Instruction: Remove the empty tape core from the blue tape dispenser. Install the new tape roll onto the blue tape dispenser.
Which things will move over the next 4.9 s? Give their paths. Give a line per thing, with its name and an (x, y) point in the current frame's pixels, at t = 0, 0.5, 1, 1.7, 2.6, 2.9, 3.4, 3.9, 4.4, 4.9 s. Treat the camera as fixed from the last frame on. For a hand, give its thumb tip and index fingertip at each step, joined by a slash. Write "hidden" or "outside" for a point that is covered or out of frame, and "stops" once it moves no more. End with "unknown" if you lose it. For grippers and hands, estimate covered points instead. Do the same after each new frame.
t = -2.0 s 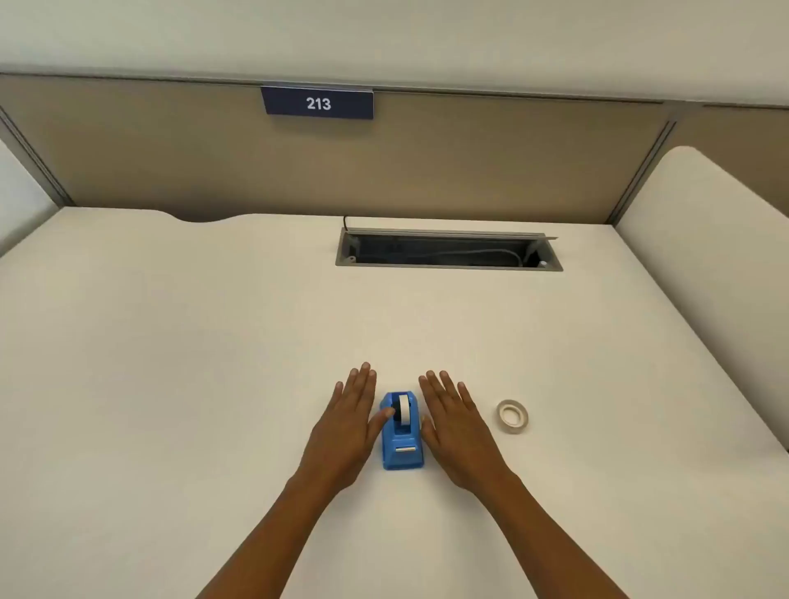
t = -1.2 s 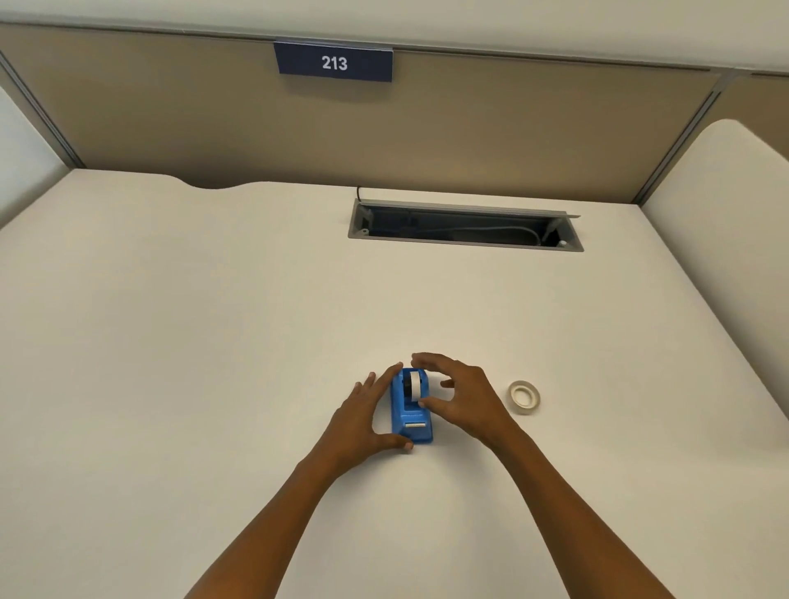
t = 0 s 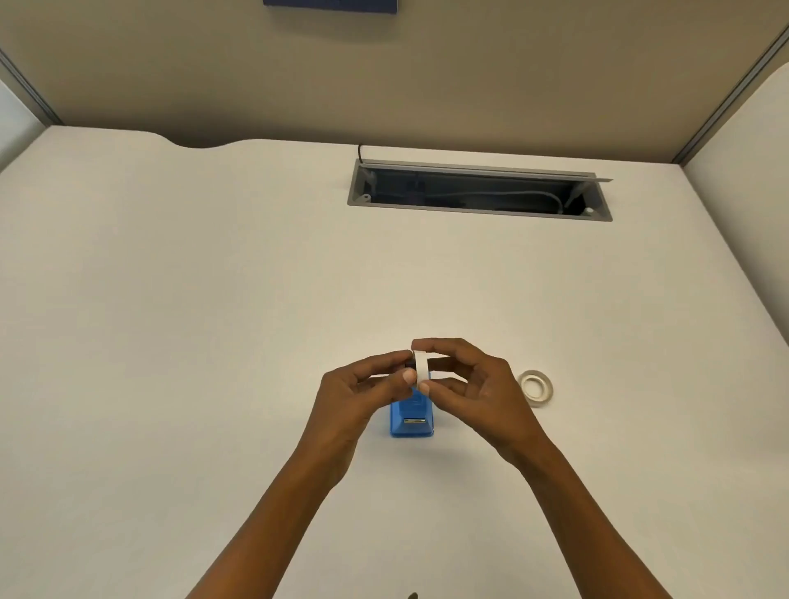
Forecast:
empty white tape core: (422, 367) (427, 370) (448, 335) (412, 321) stops
black tape spindle: (414, 366) (415, 375) (415, 384) (397, 379) (424, 399) (425, 409) (416, 386) (409, 369) (406, 374) (406, 374)
roll of clear tape: (534, 388) (534, 388) (534, 388) (534, 388) (441, 402) (438, 405) (425, 415) (419, 368) (415, 373) (412, 372)
left hand: (413, 375)/(414, 353) (419, 373)/(422, 355) (406, 386)/(411, 374) (388, 380)/(393, 370) (420, 413)/(420, 381) (422, 419)/(422, 387) (421, 430)/(419, 401) (399, 403)/(383, 356) (402, 413)/(379, 364) (416, 397)/(404, 346)
right hand: (418, 385)/(415, 345) (423, 390)/(420, 350) (440, 354)/(456, 302) (410, 327)/(428, 298) (437, 432)/(439, 376) (434, 435)/(436, 380) (421, 443)/(422, 385) (411, 385)/(418, 344) (408, 386)/(413, 350) (405, 382)/(412, 342)

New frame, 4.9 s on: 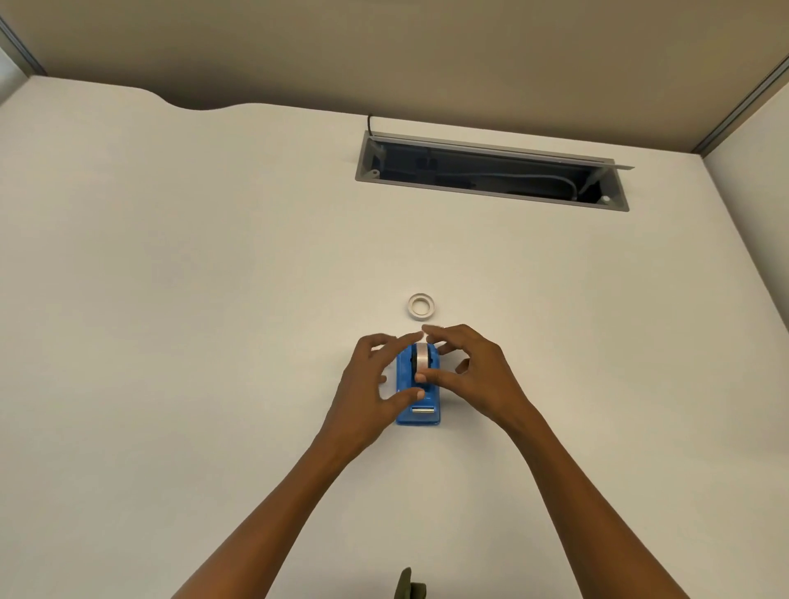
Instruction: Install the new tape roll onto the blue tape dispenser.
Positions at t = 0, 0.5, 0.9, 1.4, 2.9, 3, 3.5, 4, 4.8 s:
right hand: (414, 370)/(422, 328) (440, 356)/(424, 344) (425, 363)/(421, 341) (420, 363)/(421, 340) (420, 367)/(424, 341) (420, 365)/(424, 342) (424, 338)/(427, 328) (431, 374)/(423, 343) (425, 351)/(424, 342)

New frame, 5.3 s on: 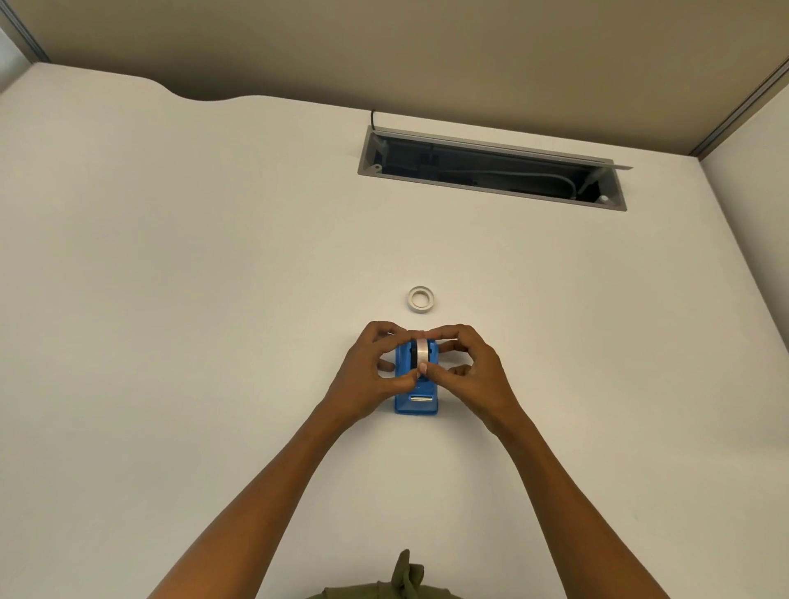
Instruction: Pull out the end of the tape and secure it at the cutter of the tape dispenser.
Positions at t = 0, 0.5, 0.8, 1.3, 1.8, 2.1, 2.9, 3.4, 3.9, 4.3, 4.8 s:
right hand: (418, 360)/(431, 333) (425, 340)/(429, 322) (421, 358)/(421, 339) (425, 341)/(423, 335) (427, 353)/(425, 352) (426, 352)/(426, 347) (424, 343)/(423, 345) (430, 349)/(428, 336) (426, 346)/(425, 338) (424, 340)/(425, 335) (426, 339)/(424, 335)

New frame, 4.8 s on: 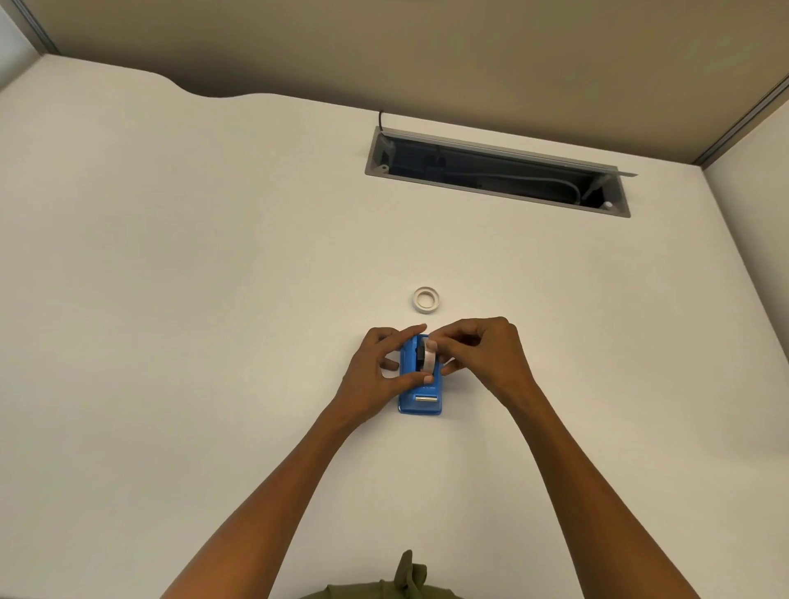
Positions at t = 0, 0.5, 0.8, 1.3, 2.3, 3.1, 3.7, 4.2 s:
right hand: (432, 339)/(431, 335) (433, 340)/(432, 336) (433, 341)/(429, 339) (432, 342)/(429, 343) (437, 355)/(429, 345) (427, 342)/(430, 343) stops

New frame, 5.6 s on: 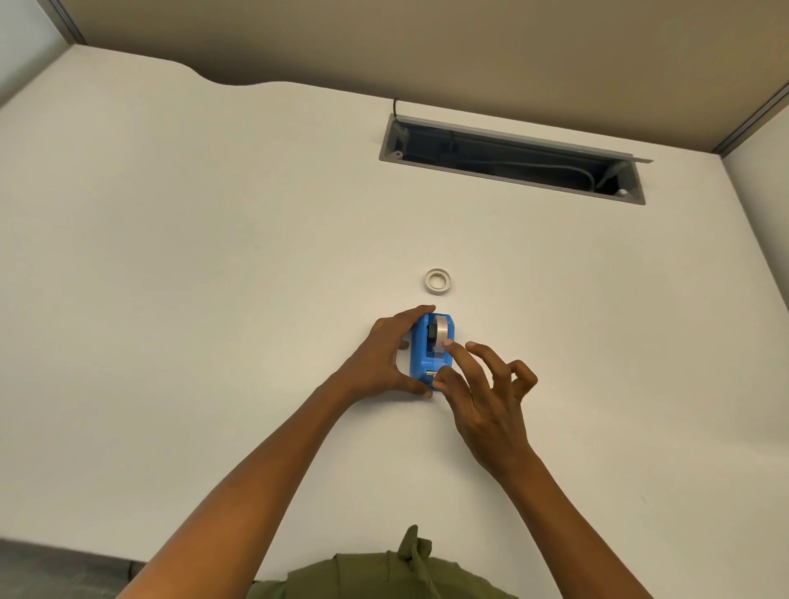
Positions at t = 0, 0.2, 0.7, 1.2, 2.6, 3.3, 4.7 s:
right hand: (444, 369)/(446, 370) (443, 371)/(444, 370) (447, 382)/(443, 385) (454, 369)/(441, 400) (434, 364)/(434, 363) (433, 364)/(431, 362) (450, 372)/(442, 371)

